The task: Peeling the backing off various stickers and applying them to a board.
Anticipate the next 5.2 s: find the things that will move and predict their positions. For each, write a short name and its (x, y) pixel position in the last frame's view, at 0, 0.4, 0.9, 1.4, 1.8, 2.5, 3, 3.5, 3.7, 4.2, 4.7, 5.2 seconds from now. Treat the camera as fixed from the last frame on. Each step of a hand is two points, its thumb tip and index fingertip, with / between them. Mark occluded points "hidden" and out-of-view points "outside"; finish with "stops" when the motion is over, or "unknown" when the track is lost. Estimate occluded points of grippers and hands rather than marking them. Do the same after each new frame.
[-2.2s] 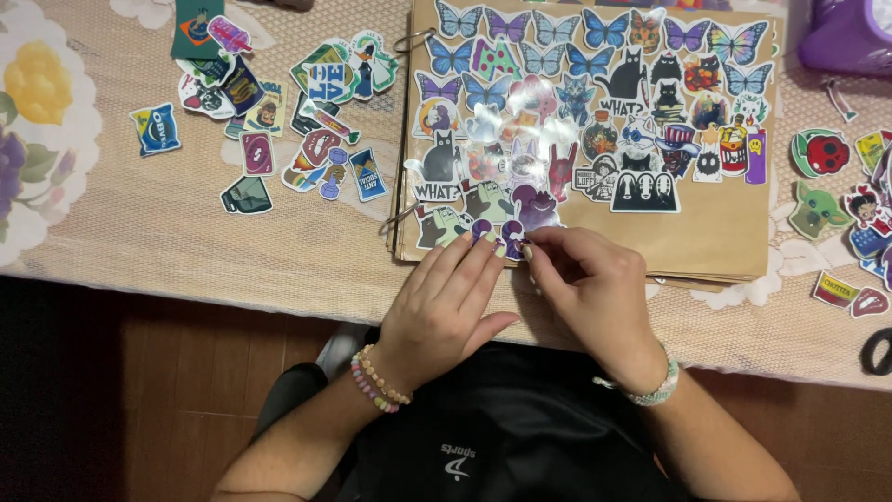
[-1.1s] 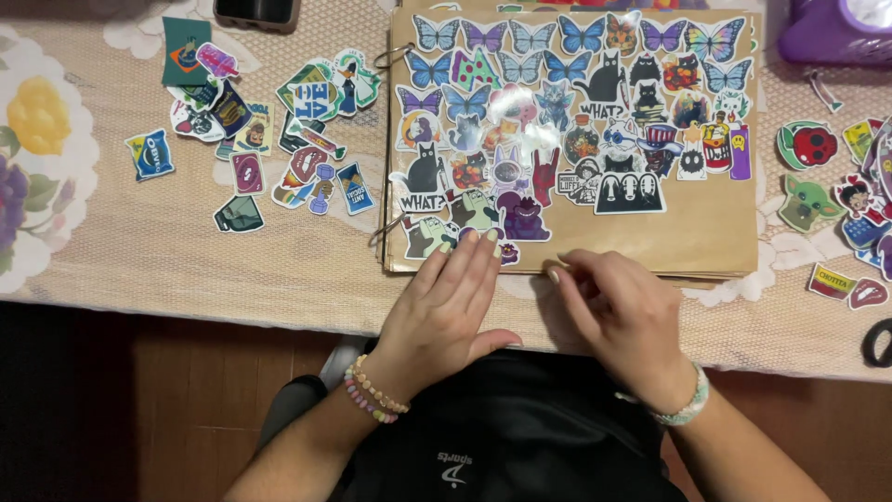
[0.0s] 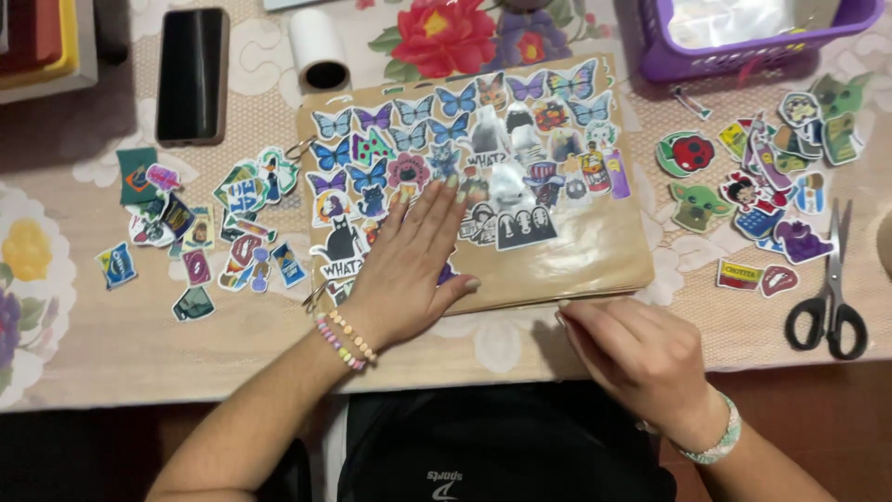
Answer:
black-handled scissors: (832, 290) (832, 290) (832, 290) (832, 290) (832, 290) (832, 290) (832, 290) (835, 289) (833, 295) outside (701, 322) (679, 316)
small strip of clear tape: hidden hidden hidden (781, 72) (762, 58) (716, 275) (729, 256) (660, 206) (658, 215) (695, 230) (719, 220) (695, 225)
left hand: (480, 279)/(466, 197) (461, 270)/(462, 204) (462, 272)/(455, 197) (427, 223)/(437, 173) (428, 238)/(442, 189) (635, 272)/(649, 242) (698, 254)/(692, 255) (644, 205)/(654, 196) (645, 212)/(653, 210) (667, 226)/(684, 226) (684, 218)/(693, 222) (669, 224)/(674, 228)
right hand: (568, 324)/(568, 309) (604, 318)/(606, 312) (644, 290)/(657, 273) (770, 84)/(756, 92) (769, 60)/(769, 68) (722, 289)/(722, 294) (766, 285)/(735, 256) (804, 327)/(833, 286) (819, 332)/(847, 286) (833, 353)/(864, 307) (639, 374)/(660, 331) (615, 352)/(642, 324)

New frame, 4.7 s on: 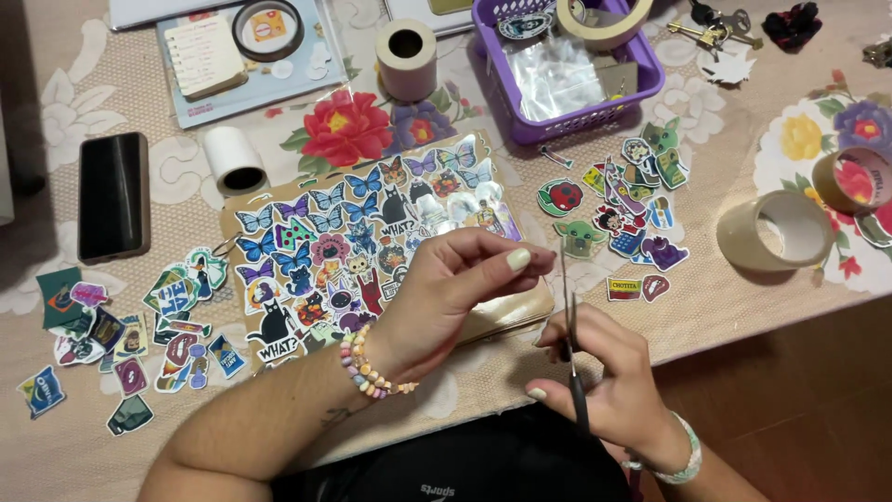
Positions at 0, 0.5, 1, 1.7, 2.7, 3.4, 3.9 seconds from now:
black-handled scissors: (570, 335) (559, 333) (559, 333) (564, 335) (578, 288) (551, 286) (529, 284)
small strip of clear tape: (549, 257) (540, 262) (534, 269) (520, 295) (493, 324) (446, 309) (390, 353)
left hand: (523, 260)/(535, 261) (519, 264)/(529, 266) (509, 272)/(524, 264) (518, 291)/(505, 202) (479, 335)/(425, 229) (379, 339)/(258, 275) outside
right hand: (531, 388)/(547, 348) (516, 373)/(535, 344) (518, 367)/(541, 348) (593, 342)/(582, 319) (555, 331)/(550, 313) (453, 309)/(459, 309) (397, 348)/(401, 361)

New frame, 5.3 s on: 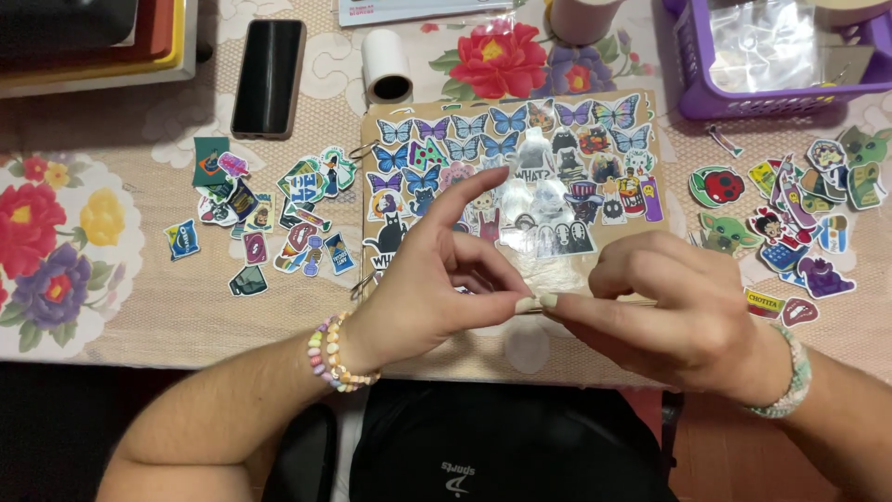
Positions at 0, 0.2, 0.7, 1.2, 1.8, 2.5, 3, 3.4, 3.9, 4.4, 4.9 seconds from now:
black-handled scissors: (718, 264) (718, 264) (718, 264) (718, 264) (734, 313) (702, 382) (669, 354) (660, 348) (665, 352) (689, 386) (794, 337)
small strip of clear tape: (538, 301) (540, 307) (555, 316) (584, 297) (606, 275) (662, 304) (660, 297) (658, 293) hidden hidden hidden
left hand: (531, 307)/(507, 175) (528, 314)/(518, 197) (542, 322)/(512, 175) (572, 309)/(541, 179) (584, 286)/(563, 194) (643, 306)/(617, 208) (651, 301)/(616, 202) (648, 296)/(610, 197) (621, 278)/(594, 193) (627, 321)/(621, 207) (587, 317)/(598, 272)
right hand: (570, 317)/(552, 298) (566, 319)/(562, 308) (574, 320)/(577, 305) (593, 303)/(592, 294) (724, 359)/(738, 327) (646, 420)/(688, 377) (611, 382)/(641, 356) (604, 368)/(636, 346) (608, 387)/(638, 375) (696, 469)/(659, 440) (719, 350)/(787, 297)

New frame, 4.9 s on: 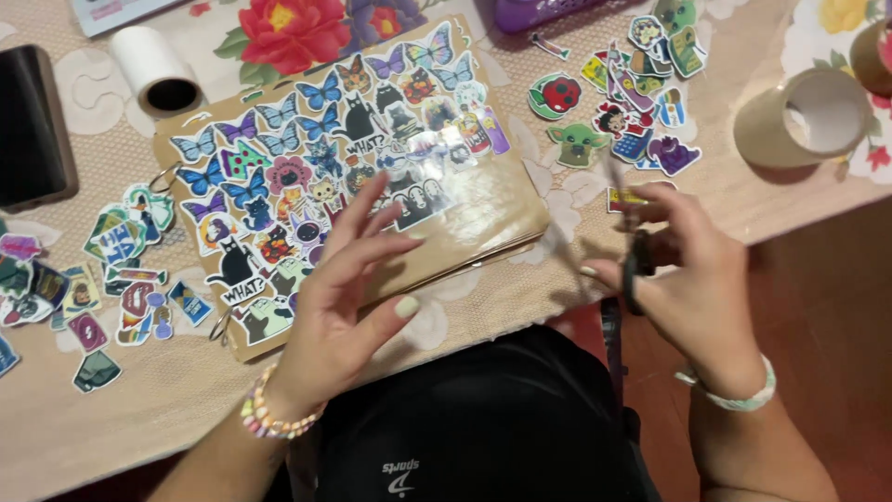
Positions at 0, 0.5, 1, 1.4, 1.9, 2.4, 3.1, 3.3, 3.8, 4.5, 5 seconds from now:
black-handled scissors: (629, 240) (576, 243) (553, 241) stops
large purple Cheshire cat sticker: (672, 153) (672, 153) (672, 156) (680, 163) (465, 328) (400, 387) (408, 371) (400, 374) (391, 371) (395, 230) (376, 243)
left hand: (413, 300)/(417, 245) (302, 291)/(285, 257) (170, 306)/(139, 290) (162, 295)/(145, 274) (338, 391)/(279, 330) (375, 392)/(387, 395) (403, 376)/(268, 378) (400, 378)/(284, 420) outside/(376, 360) (335, 291)/(237, 278) (347, 290)/(273, 257)
right hand: (588, 268)/(629, 196) (578, 278)/(580, 245) (669, 148)/(693, 117) (708, 164)/(705, 140) (518, 295)/(507, 300) (451, 383)/(431, 373) (474, 358)/(464, 340) (470, 368)/(450, 347) (436, 373)/(423, 354) (412, 212)/(405, 202) (390, 233)/(382, 220)

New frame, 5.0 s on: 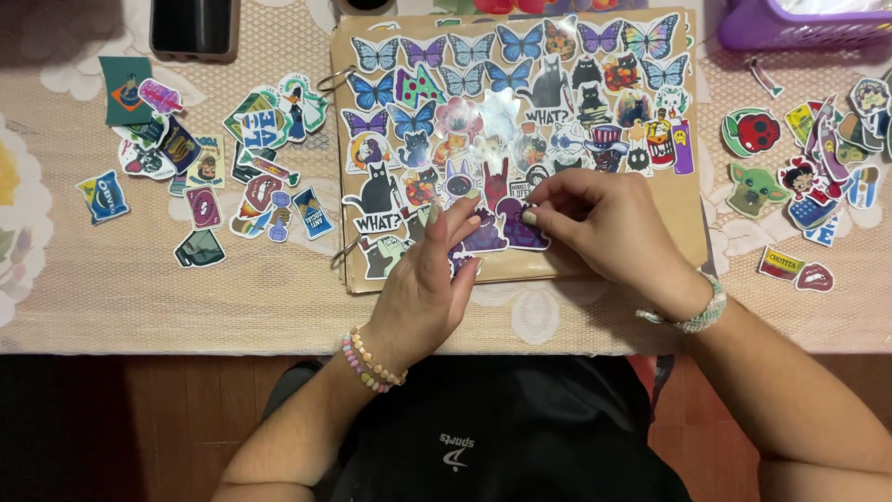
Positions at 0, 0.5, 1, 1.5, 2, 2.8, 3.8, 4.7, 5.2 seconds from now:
olive green character sticker: outside outside outside outside outside outside outside outside (885, 138)
left hand: (475, 260)/(447, 208) (524, 308)/(508, 253) (447, 333)/(465, 193) (481, 373)/(489, 226) (485, 389)/(480, 232) (508, 391)/(479, 246) (486, 330)/(447, 227) (362, 92)/(329, 20) (380, 109)/(348, 30)
right hand: (537, 218)/(533, 202) (531, 219)/(528, 200) (537, 259)/(519, 233) (588, 298)/(563, 280) (567, 298)/(552, 287) (568, 296)/(548, 279) (585, 294)/(602, 261) (886, 222)/outside (840, 158)/outside

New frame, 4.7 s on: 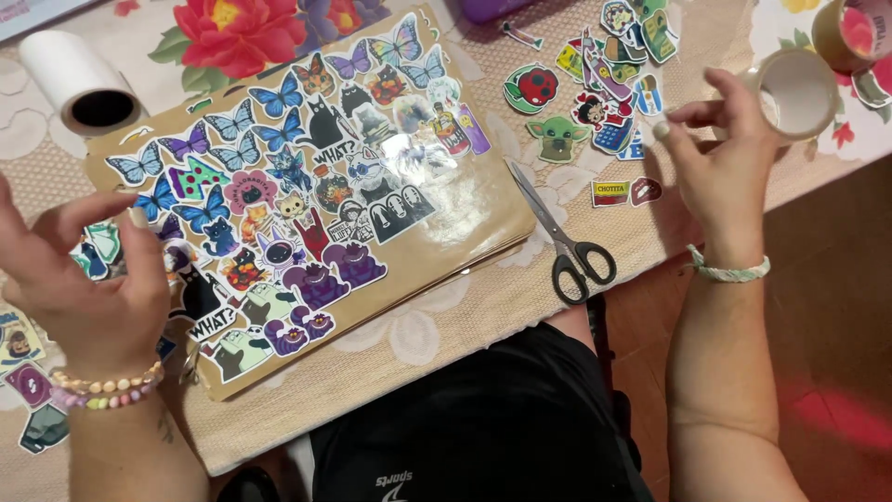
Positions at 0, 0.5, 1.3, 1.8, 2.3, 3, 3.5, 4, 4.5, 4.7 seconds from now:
baby Yoda sticker: (557, 137) (557, 137) (557, 137) (557, 137) (557, 137) (557, 137) (547, 138) (585, 130) (460, 353) (465, 370)
olive green character sticker: (659, 38) (638, 47) (605, 60) (564, 90) stops
small strip of clear tape: hidden (6, 146) (24, 151) (27, 149) (16, 145) (11, 148) (13, 161) (30, 142) hidden hidden
left hand: (120, 209)/(4, 172) (149, 217)/(23, 175) (166, 216)/(42, 176) (165, 217)/(43, 175) (158, 219)/(33, 176) (152, 217)/(25, 182) (150, 217)/(30, 186) (163, 211)/(40, 182) (444, 435)/(447, 443) (434, 452)/(436, 452)
right hand: (666, 122)/(700, 73) (621, 76)/(653, 28) (671, 68)/(724, 0) (687, 69)/(736, 2) (648, 75)/outside (587, 90)/(613, 13) (561, 125)/(570, 14) (580, 141)/(592, 51) (487, 374)/(465, 355) (494, 388)/(474, 361)

